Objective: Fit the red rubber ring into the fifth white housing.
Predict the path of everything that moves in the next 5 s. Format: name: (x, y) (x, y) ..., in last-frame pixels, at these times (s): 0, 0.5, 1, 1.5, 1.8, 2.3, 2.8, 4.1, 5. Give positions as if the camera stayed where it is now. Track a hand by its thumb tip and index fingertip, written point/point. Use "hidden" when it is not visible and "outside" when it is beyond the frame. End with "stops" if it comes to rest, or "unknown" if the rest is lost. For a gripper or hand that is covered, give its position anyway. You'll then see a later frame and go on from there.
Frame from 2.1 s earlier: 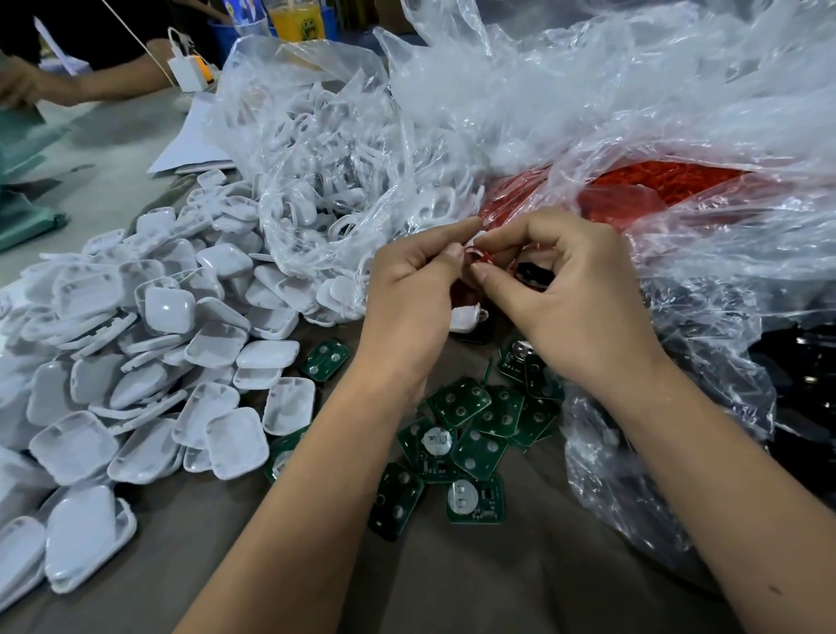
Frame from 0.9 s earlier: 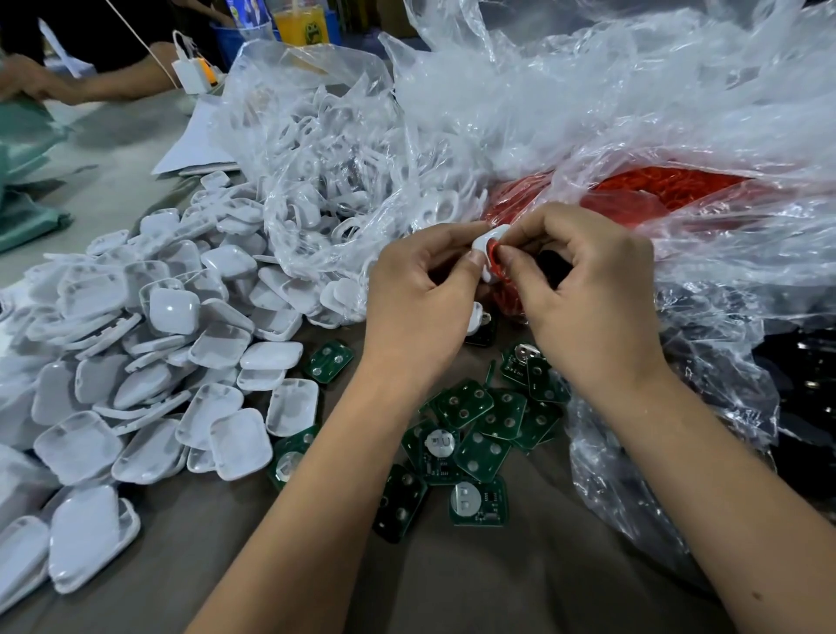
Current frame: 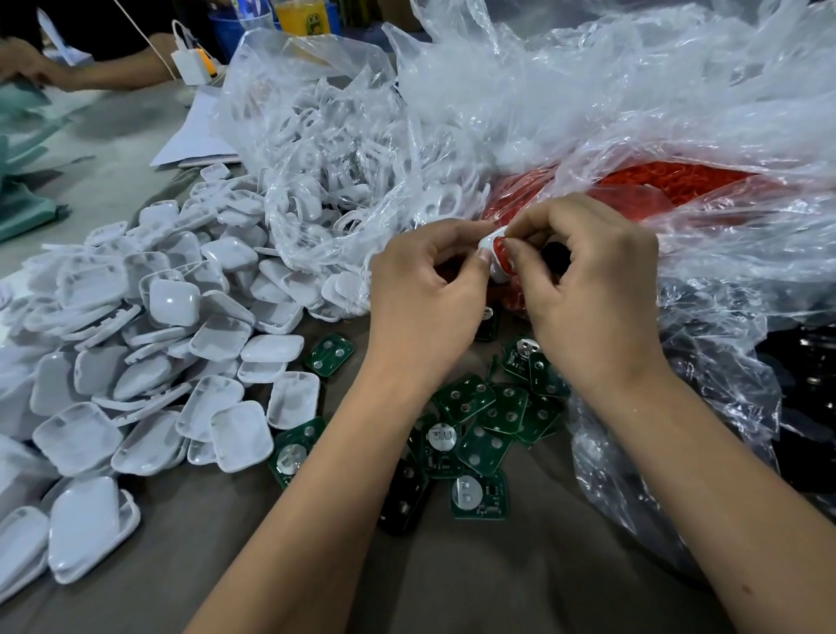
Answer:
white plastic housing: (492, 250) (482, 249) (483, 245) (458, 257) (463, 269) (474, 270) (463, 265) (470, 243) (492, 228)
red rubber ring: (503, 255) (493, 256) (491, 244) (452, 248) (464, 256) (473, 257) (470, 258) (469, 246) (494, 233)
left hand: (480, 258)/(495, 234) (474, 261)/(489, 236) (488, 261)/(490, 239) (439, 255)/(454, 247) (450, 259)/(468, 256) (450, 260)/(468, 248) (443, 259)/(468, 247) (451, 231)/(462, 232) (489, 245)/(483, 220)
right hand: (513, 240)/(513, 240) (508, 245)/(500, 244) (512, 244)/(505, 245) (475, 263)/(471, 247) (473, 272)/(471, 260) (479, 266)/(476, 269) (475, 273)/(473, 273) (483, 252)/(492, 249) (517, 233)/(510, 237)

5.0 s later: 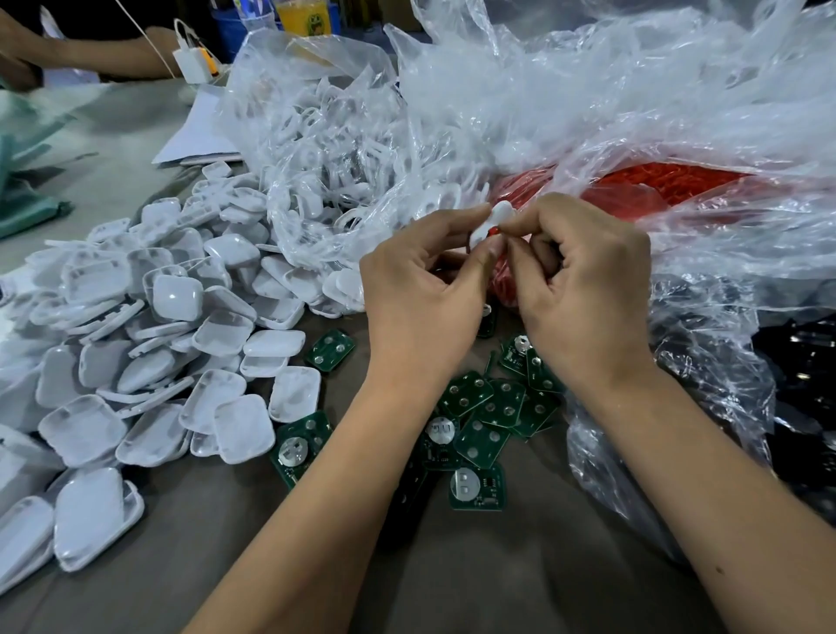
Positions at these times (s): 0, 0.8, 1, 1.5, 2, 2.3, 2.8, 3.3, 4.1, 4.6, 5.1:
white plastic housing: (491, 226) (486, 228) (489, 225) (479, 226) (483, 230) (480, 249) (475, 255) (463, 255) (489, 235) (488, 240) (477, 243)
red rubber ring: (494, 231) (482, 235) (479, 236) (472, 238) (486, 236) hidden hidden hidden (481, 250) (472, 253) (463, 257)
left hand: (488, 243)/(483, 219) (466, 244)/(477, 242) (472, 244)/(478, 241) (450, 230)/(461, 228) (476, 246)/(475, 235) (482, 249)/(477, 248) (469, 253)/(470, 251) (448, 270)/(456, 258) (472, 251)/(468, 241) (473, 252)/(469, 248) (497, 255)/(465, 255)
right hand: (516, 231)/(509, 235) (496, 237)/(490, 243) (504, 233)/(494, 243) (491, 222)/(504, 242) (490, 248)/(482, 255) (490, 255)/(484, 263) (490, 261)/(472, 265) (470, 268)/(448, 272) (493, 235)/(493, 258) (488, 252)/(483, 268) (499, 238)/(484, 256)

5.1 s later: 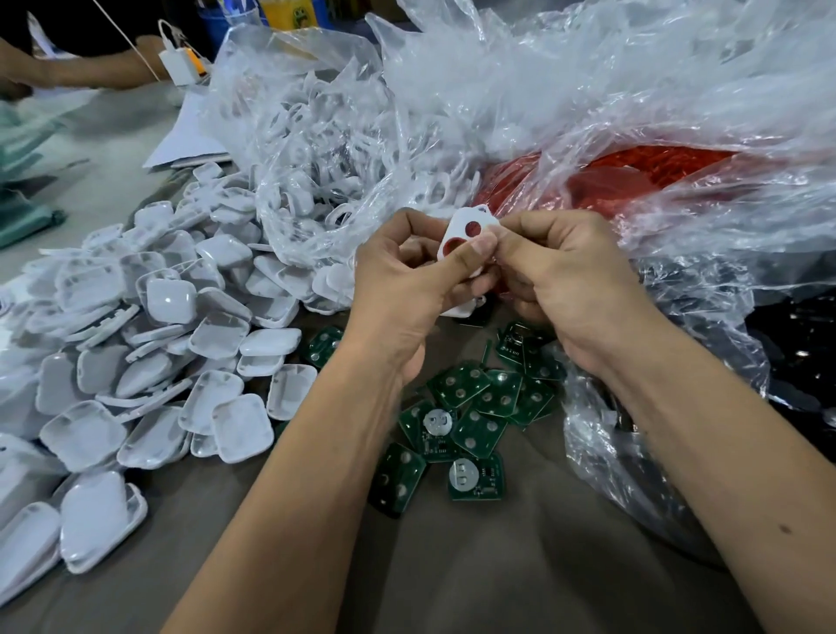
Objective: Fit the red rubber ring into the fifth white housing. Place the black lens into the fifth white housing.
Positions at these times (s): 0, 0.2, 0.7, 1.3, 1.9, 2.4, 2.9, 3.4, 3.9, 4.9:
white plastic housing: (468, 233) (443, 237) (425, 233) (417, 231) (421, 227) (459, 236) (462, 241) (465, 235) (473, 218) (504, 215)
red rubber ring: (455, 247) (434, 245) (430, 245) (418, 244) (423, 229) (465, 244) (470, 255) (478, 250) hidden hidden
black oval lens: hidden hidden (488, 261) (482, 240) (465, 242) (467, 244) (472, 253) (473, 242) (483, 243) (506, 224)
left hand: (488, 243)/(456, 245) (461, 244)/(428, 249) (421, 224)/(406, 245) (410, 229)/(415, 206) (409, 213)/(409, 207) (452, 222)/(448, 221) (462, 230)/(452, 226) (460, 219)/(452, 219) (478, 223)/(486, 228) (483, 211)/(510, 208)
right hand: (490, 227)/(475, 246) (500, 255)/(471, 239) (471, 274)/(486, 235) (479, 248)/(470, 232) (467, 256)/(471, 228) (495, 236)/(489, 239) (468, 256)/(485, 233) (491, 230)/(488, 229) (488, 223)/(500, 216) unknown

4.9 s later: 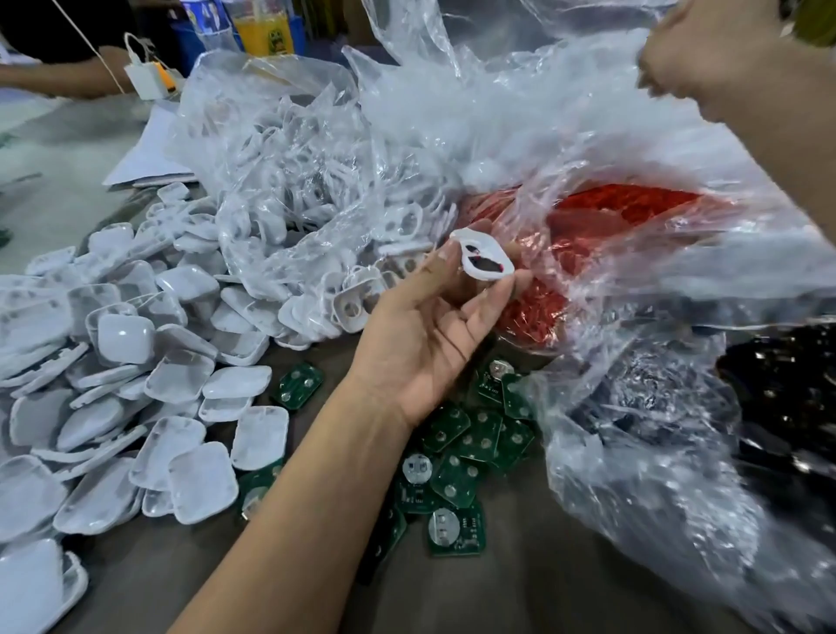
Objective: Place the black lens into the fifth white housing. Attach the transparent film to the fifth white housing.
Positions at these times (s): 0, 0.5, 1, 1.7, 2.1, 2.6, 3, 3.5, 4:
white plastic housing: (482, 255) (487, 256) (487, 260) (482, 259) (485, 259) (474, 263) (450, 276) (457, 290) (458, 309)
black oval lens: (485, 264) (489, 270) (490, 271) (482, 271) (486, 270) (478, 274) (454, 286) (453, 300) (452, 317)
small white button: hidden hidden hidden hidden hidden hidden (489, 254) (489, 266) (470, 296)
left hand: (462, 251)/(488, 247) (468, 256)/(505, 238) (471, 259)/(510, 245) (463, 256)/(504, 235) (467, 255)/(505, 237) (461, 260)/(484, 245) (434, 280)/(452, 253) (438, 279)/(473, 274) (441, 289)/(470, 299)

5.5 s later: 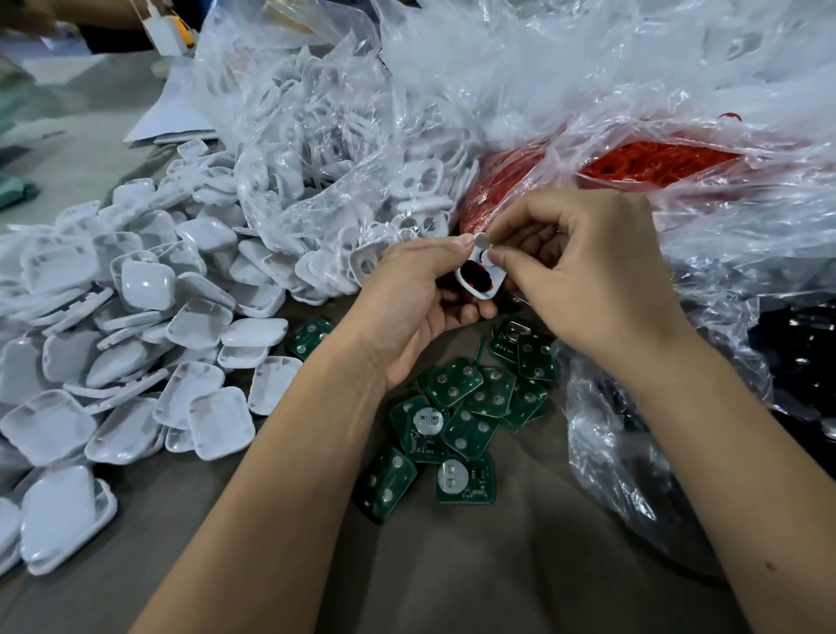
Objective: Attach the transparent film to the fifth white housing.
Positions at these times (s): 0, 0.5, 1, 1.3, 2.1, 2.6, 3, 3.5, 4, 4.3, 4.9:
white plastic housing: (479, 271) (477, 270) (482, 277) (485, 265) (465, 200) (466, 204) (464, 205) (470, 203) (478, 222) (492, 225) (479, 224)
black oval lens: (475, 277) (474, 276) (478, 285) (482, 274) (465, 213) (465, 217) (465, 217) (471, 215) (483, 233) (498, 236) hidden
small white button: (486, 256) (478, 252) (493, 262) (490, 248) (464, 187) (465, 193) (463, 194) (467, 194) (471, 214) (484, 217) hidden
translucent film: hidden hidden hidden hidden hidden hidden hidden (540, 73) (524, 197) (519, 189) (489, 222)
left hand: (466, 249)/(490, 260) (465, 250)/(489, 260) (468, 258)/(503, 266) (469, 253)/(502, 254) (447, 194)/(488, 180) (446, 196)/(488, 183) (445, 195)/(483, 188) (450, 198)/(482, 184) (462, 221)/(478, 197) (479, 231)/(489, 200) (478, 230)/(486, 195)
right hand: (492, 253)/(485, 241) (483, 257)/(480, 243) (487, 264)/(509, 244) (495, 244)/(509, 236) (513, 56)/(504, 33) (493, 96)/(538, 28) (514, 123)/(504, 113) (538, 83)/(538, 71) (536, 205)/(549, 201) (536, 185)/(541, 172) (510, 221)/(492, 202)

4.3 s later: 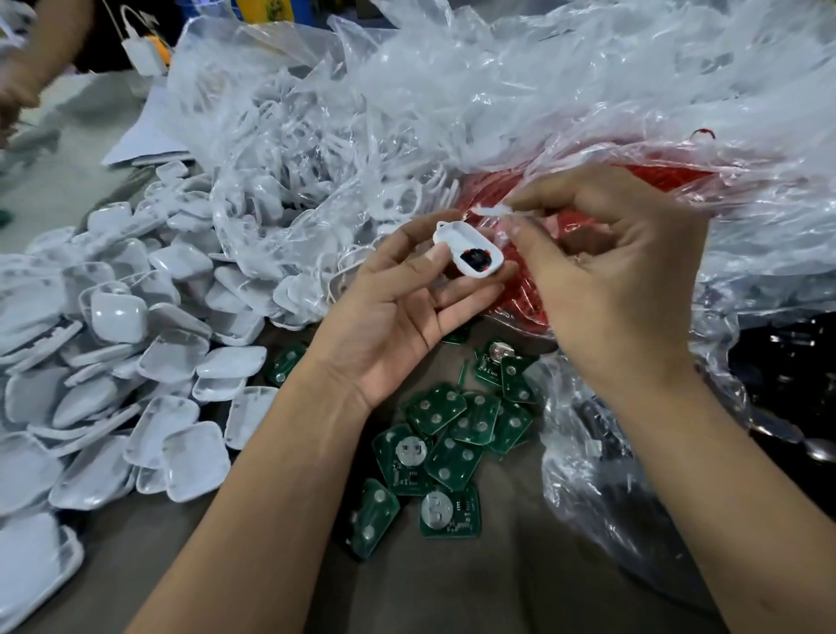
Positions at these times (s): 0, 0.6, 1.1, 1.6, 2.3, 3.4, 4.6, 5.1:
white plastic housing: (469, 248) (456, 247) (445, 233) (444, 230) (457, 244) (468, 262) stops
black oval lens: (475, 259) hidden hidden (451, 242) (460, 258) (465, 280) stops
translucent film: (494, 213) (465, 246) (449, 234) (446, 233) (458, 248) (469, 266) stops
left hand: (456, 255)/(466, 222) (454, 254)/(463, 217) (436, 240)/(445, 207) (428, 235)/(447, 203) (442, 245)/(470, 211) (461, 260)/(483, 229) (423, 224)/(469, 240) (441, 253)/(480, 236)
right hand: (511, 210)/(515, 196) (487, 244)/(468, 225) (484, 240)/(469, 230) (522, 211)/(502, 201) (483, 242)/(486, 230) (463, 270)/(478, 256) (482, 240)/(493, 280) (484, 256)/(487, 297)

